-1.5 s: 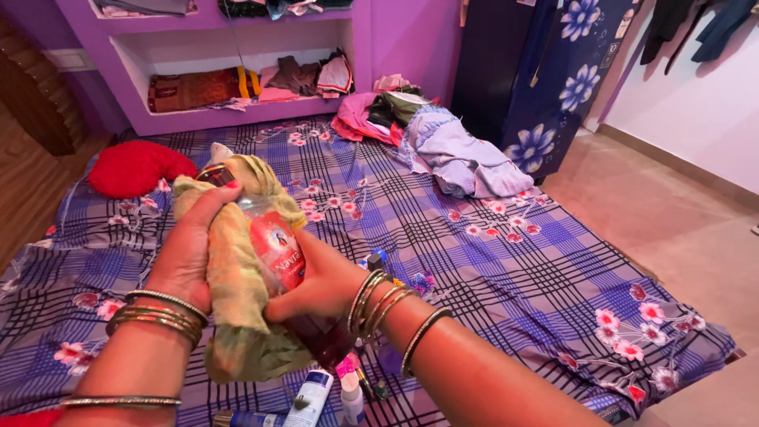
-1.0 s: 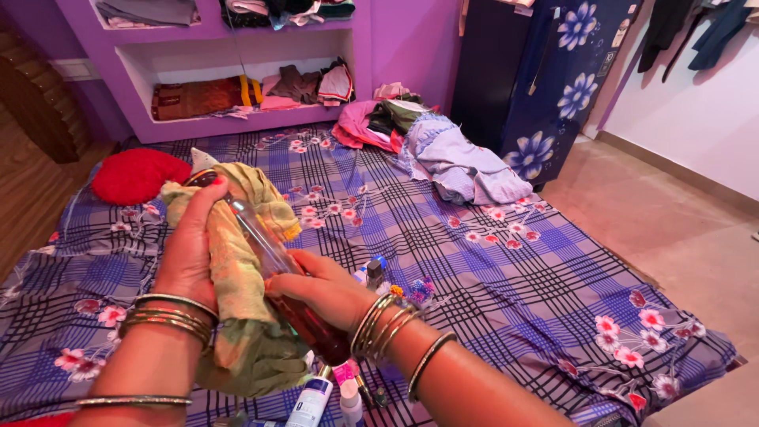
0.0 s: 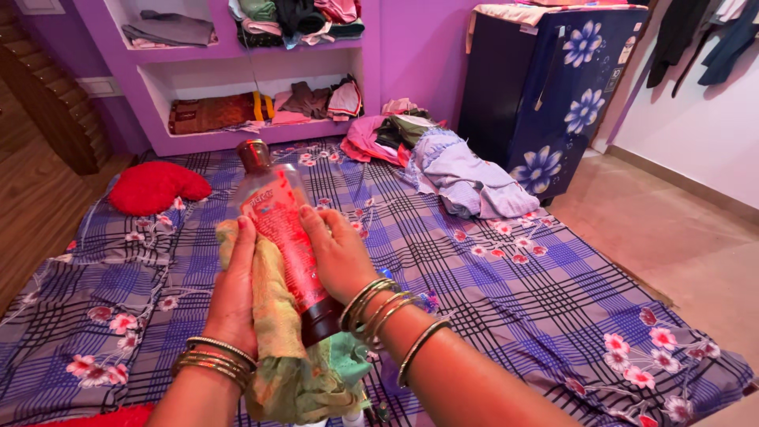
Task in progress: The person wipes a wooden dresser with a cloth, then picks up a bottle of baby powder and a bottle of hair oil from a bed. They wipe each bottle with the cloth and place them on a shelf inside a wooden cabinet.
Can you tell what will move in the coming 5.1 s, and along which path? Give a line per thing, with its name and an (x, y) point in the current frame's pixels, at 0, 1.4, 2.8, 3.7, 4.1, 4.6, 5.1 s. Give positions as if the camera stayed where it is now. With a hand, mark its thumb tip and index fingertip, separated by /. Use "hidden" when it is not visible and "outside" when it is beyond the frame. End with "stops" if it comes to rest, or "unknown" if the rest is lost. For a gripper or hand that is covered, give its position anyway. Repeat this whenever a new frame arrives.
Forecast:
red hair oil bottle: (286, 241) (256, 237) (241, 258) (306, 288) (303, 288) (260, 293) (138, 327)
yellow-green cloth: (282, 326) (275, 347) (300, 407) (283, 348) (304, 387) (287, 392) (287, 392)
left hand: (243, 221)/(280, 232) (244, 254)/(286, 251) (280, 313)/(295, 311) (267, 308)/(271, 302) (278, 306)/(291, 298) (232, 326)/(245, 297) (99, 371)/(130, 329)
right hand: (305, 211)/(302, 222) (225, 274)/(261, 238) (208, 294)/(234, 232) (286, 316)/(306, 266) (283, 316)/(297, 277) (248, 312)/(256, 272) (127, 349)/(141, 299)

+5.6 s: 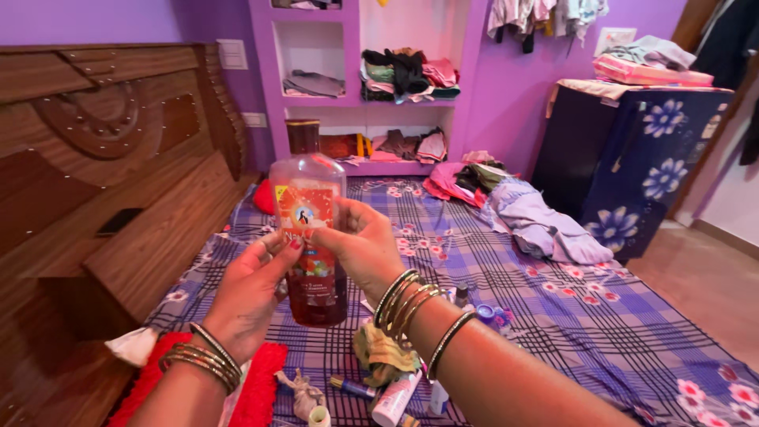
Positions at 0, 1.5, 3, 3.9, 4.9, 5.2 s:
red hair oil bottle: (312, 228) outside hidden hidden hidden hidden
left hand: (293, 248)/(298, 234) outside unknown
right hand: (313, 232)/(316, 206) outside unknown

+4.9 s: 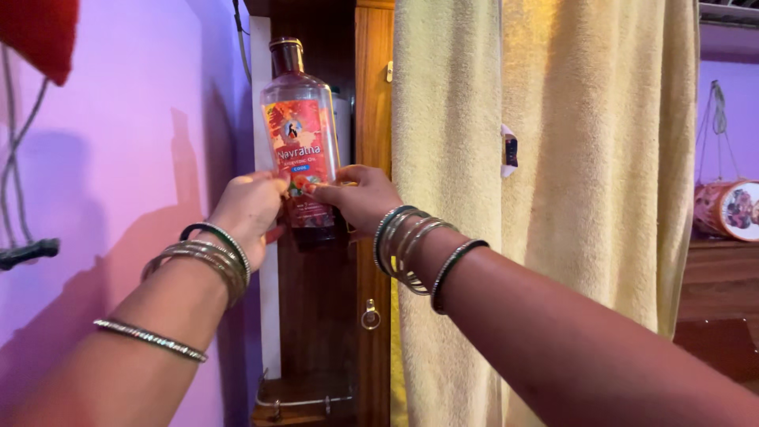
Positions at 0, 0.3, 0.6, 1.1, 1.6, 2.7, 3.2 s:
red hair oil bottle: (302, 148) (292, 136) (288, 130) (292, 125) (287, 127) (273, 104) (271, 119)
left hand: (289, 179)/(294, 175) (287, 201)/(289, 188) (292, 196)/(287, 176) (303, 178)/(287, 165) (302, 160)/(288, 167) (286, 153)/(268, 151) (284, 165)/(274, 161)
right hand: (313, 190)/(329, 186) (300, 177)/(321, 173) (295, 174)/(321, 162) (312, 166)/(321, 157) (312, 154)/(317, 155) (292, 145)/(298, 147) (288, 156)/(299, 164)

